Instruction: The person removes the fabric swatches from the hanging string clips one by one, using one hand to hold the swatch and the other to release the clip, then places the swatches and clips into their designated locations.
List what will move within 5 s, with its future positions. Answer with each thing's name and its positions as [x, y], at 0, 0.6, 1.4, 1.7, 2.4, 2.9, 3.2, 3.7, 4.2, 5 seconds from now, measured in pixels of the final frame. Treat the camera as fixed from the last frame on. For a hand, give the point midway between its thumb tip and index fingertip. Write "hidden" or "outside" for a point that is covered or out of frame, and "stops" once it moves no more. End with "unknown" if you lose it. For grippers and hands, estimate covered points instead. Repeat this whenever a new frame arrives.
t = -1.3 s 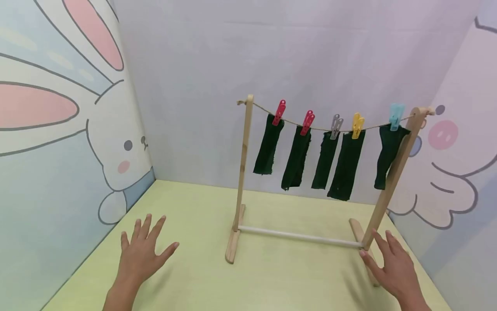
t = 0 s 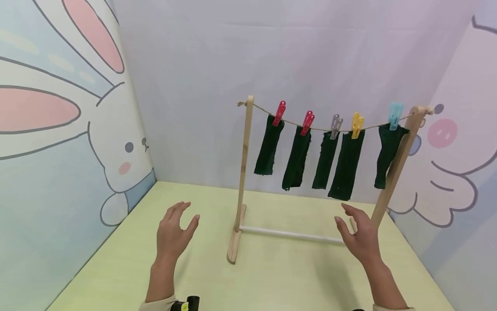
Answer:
left hand: [191, 213] [206, 205] [222, 191] [228, 185] [249, 176] [264, 166] [266, 159] [266, 164] [269, 169] [271, 172]
right hand: [343, 215] [333, 197] [317, 177] [311, 167] [302, 143] [295, 123] [291, 111] [284, 100] stops

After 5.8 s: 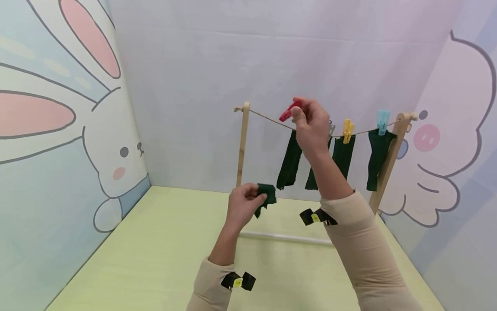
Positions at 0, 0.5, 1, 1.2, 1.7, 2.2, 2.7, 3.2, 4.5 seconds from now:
dark green fabric strip: [266, 195] [254, 205] [245, 212] [241, 215] [232, 221] [222, 224] [211, 223] [197, 221] [167, 225]
red clothespin: [290, 111] [301, 133] [310, 158] [311, 163] [318, 183] [326, 202] [332, 217] [338, 231] [346, 253]
left hand: [265, 194] [250, 205] [241, 213] [237, 215] [226, 220] [216, 224] [203, 222] [188, 220] [157, 225]
right hand: [294, 101] [311, 124] [321, 152] [322, 162] [328, 184] [336, 205] [339, 222] [343, 235] [351, 259]

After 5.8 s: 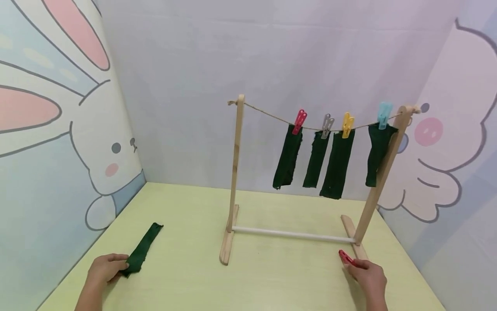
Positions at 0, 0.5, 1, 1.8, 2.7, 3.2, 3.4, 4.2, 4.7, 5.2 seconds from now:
right hand: [354, 268] [353, 267] [365, 262] [375, 242] [369, 214] [359, 204] [352, 198] [334, 171] [323, 153] [318, 130]

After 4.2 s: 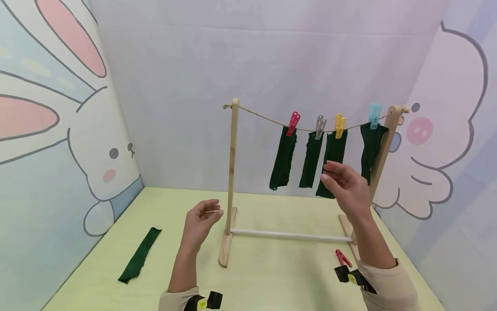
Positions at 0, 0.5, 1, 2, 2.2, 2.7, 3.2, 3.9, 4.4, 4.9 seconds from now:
dark green fabric strip: [283, 158] [283, 158] [283, 158] [283, 158] [283, 157] [284, 161] [281, 160] [288, 166] [271, 201] [261, 203]
red clothespin: [293, 124] [293, 124] [293, 124] [293, 124] [294, 123] [294, 126] [295, 126] [302, 119] [314, 112] [315, 104]
left hand: [219, 209] [231, 202] [248, 192] [273, 178] [275, 177] [276, 181] [270, 180] [273, 184] [270, 195] [261, 196]
right hand: [328, 170] [317, 153] [311, 131] [301, 114] [300, 114] [299, 120] [301, 120] [310, 112] [325, 104] [322, 95]

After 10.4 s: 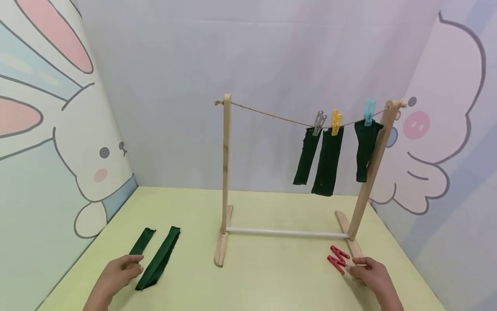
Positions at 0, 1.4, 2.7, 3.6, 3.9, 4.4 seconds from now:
left hand: [139, 266] [187, 230] [232, 206] [269, 192] [280, 185] [291, 177]
right hand: [354, 269] [364, 219] [352, 176] [345, 138] [339, 130] [329, 121]

